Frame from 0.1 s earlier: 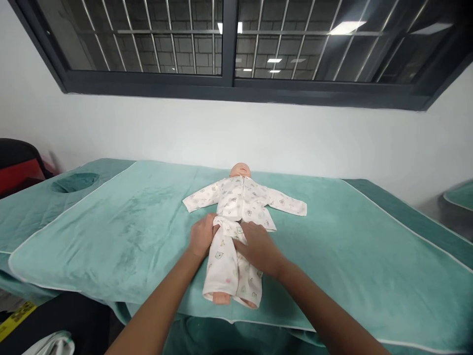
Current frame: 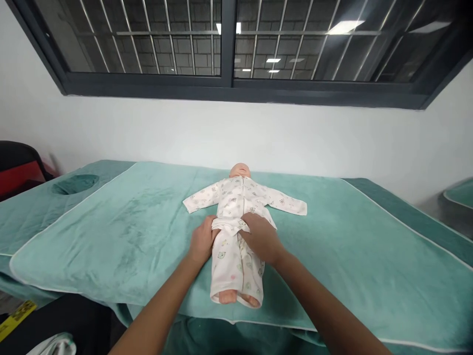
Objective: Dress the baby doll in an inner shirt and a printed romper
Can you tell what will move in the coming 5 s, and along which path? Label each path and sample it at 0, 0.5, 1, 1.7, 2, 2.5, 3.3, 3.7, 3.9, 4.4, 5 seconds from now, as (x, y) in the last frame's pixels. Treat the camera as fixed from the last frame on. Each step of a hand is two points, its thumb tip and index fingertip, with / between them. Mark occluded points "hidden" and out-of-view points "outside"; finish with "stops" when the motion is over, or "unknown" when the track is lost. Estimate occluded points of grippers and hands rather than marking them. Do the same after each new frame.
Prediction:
white printed baby pants: (236, 262) (237, 266) (237, 266) (238, 265) (238, 257) (238, 242) (238, 231) (239, 226) (240, 224) (242, 224) (243, 228)
white printed baby shirt: (242, 199) (240, 199) (240, 202) (273, 186) stops
baby doll: (239, 205) (239, 205) (239, 205) (239, 205) (239, 205) (239, 205) (239, 205) (239, 205) (239, 205) (239, 205) (243, 192)
left hand: (217, 227)/(218, 221) (230, 220)/(227, 211) (193, 202)/(195, 206) (218, 237)/(217, 238) (220, 212)/(216, 216) (221, 197)/(221, 203) (228, 182)/(223, 187) (227, 184)/(226, 186) (227, 185)/(228, 187) (223, 200)/(227, 199) (220, 206)/(226, 203)
right hand: (240, 232)/(239, 230) (245, 219)/(250, 213) (304, 211)/(302, 215) (258, 236)/(265, 238) (259, 214)/(264, 220) (258, 196)/(261, 200) (254, 190)/(255, 196) (254, 185)/(256, 183) (254, 185)/(256, 184) (256, 187)/(254, 186) (261, 201)/(263, 204)

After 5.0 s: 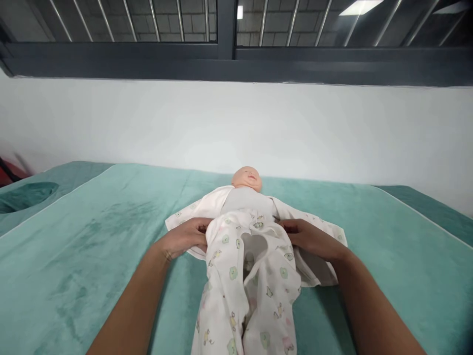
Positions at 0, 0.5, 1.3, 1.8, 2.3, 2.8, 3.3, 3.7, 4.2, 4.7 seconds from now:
white printed baby pants: (249, 284) (255, 284) (248, 284) (249, 290) (248, 286) (249, 270) (249, 264) (248, 264) (248, 282) (251, 277)
left hand: (211, 245)/(222, 239) (220, 239)/(231, 229) (221, 219)/(225, 211) (222, 214)/(223, 217) (226, 216)/(226, 218) (224, 191)/(221, 195) (227, 192)/(227, 196) (224, 190)/(225, 191) (218, 219)/(223, 219) (231, 233)/(235, 222)
right hand: (279, 236)/(282, 240) (282, 246)/(272, 228) (274, 232)/(276, 229) (272, 221)/(275, 223) (268, 217)/(272, 223) (266, 197)/(271, 202) (262, 195)/(263, 200) (263, 192)/(268, 196) (277, 217)/(275, 221) (272, 230)/(263, 218)

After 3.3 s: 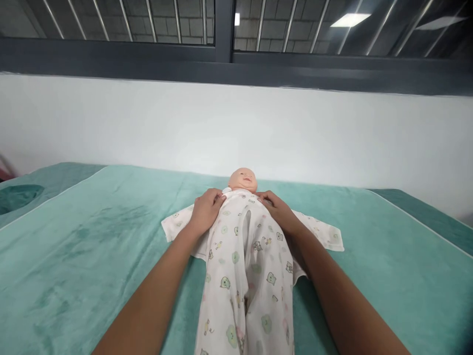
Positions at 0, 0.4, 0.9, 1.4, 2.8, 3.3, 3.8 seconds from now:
white printed baby pants: (246, 271) (245, 271) (244, 288) (248, 284) (249, 294) (251, 291) (249, 290)
left hand: (223, 196)/(224, 200) (221, 193)/(221, 194) (214, 224)/(220, 224) (228, 239)/(232, 227) unknown
right hand: (259, 199)/(260, 204) (260, 196)/(265, 200) (274, 222)/(272, 226) (270, 235)/(260, 222) (285, 290)/(267, 272) unknown

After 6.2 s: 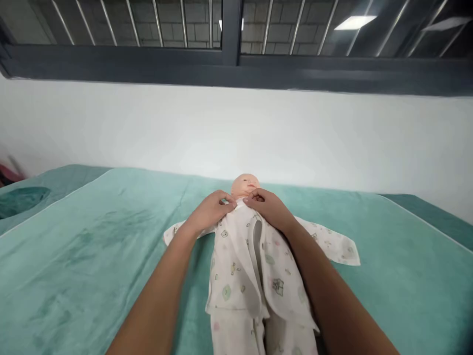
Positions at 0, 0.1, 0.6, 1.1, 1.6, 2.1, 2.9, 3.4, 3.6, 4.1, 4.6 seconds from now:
left hand: (236, 204)/(236, 207) (235, 205)/(233, 208) (234, 197)/(233, 199) (236, 195)/(231, 193) (248, 196)/(250, 197) (250, 194)/(253, 197) (252, 203)/(253, 199) (250, 202)/(252, 204) (251, 198)/(250, 200) (254, 197)/(250, 199) (246, 202)/(251, 199)
right hand: (244, 200)/(249, 205) (247, 199)/(250, 204) (254, 196)/(259, 203) (262, 203)/(278, 214) (263, 200)/(265, 208) (256, 196)/(252, 200) (259, 196)/(255, 202) (255, 198)/(253, 204) (254, 200)/(252, 205) (248, 207)/(248, 206) (256, 205)/(252, 203)

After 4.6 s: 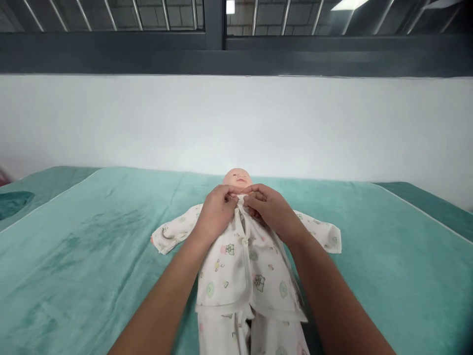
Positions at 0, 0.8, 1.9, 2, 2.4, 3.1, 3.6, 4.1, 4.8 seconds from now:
white printed baby shirt: (245, 250) (242, 256) (243, 256) (244, 256) (243, 255) (244, 256) (246, 257) stops
left hand: (236, 198)/(242, 195) (238, 221)/(237, 222) (244, 220)/(242, 226) (243, 220)/(242, 225) (239, 221)/(238, 222) (235, 223)/(243, 221) (250, 257)/(245, 258) (247, 253)/(247, 251) (250, 254)/(246, 251)
right hand: (246, 201)/(243, 198) (246, 223)/(248, 232) (241, 231)/(244, 225) (240, 235)/(244, 224) (247, 225)/(245, 221) (242, 228)/(255, 238) (252, 265)/(260, 270) (253, 252)/(258, 261) (254, 248)/(257, 261)

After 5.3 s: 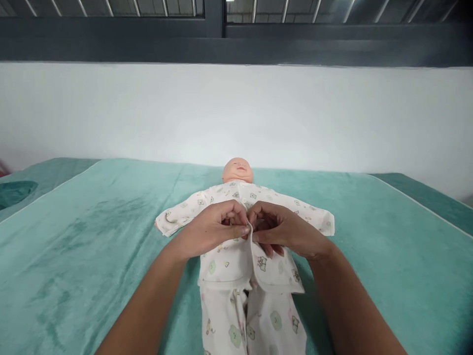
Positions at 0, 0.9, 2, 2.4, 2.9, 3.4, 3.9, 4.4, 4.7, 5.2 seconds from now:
left hand: (249, 229)/(245, 228) (249, 229)/(248, 226) (246, 227)/(242, 224) (247, 227)/(247, 221) (244, 231)/(252, 220) (250, 230)/(248, 229) (242, 233)/(239, 236) (208, 289)/(208, 285) (201, 295)/(204, 294) (175, 273)/(178, 264)
right hand: (252, 238)/(252, 229) (249, 238)/(253, 230) (249, 228)/(254, 233) (250, 223)/(254, 234) (248, 222)/(252, 226) (249, 222)/(252, 223) (261, 202)/(262, 210) (273, 285)/(266, 244) (288, 301)/(289, 293) (316, 278)/(312, 281)

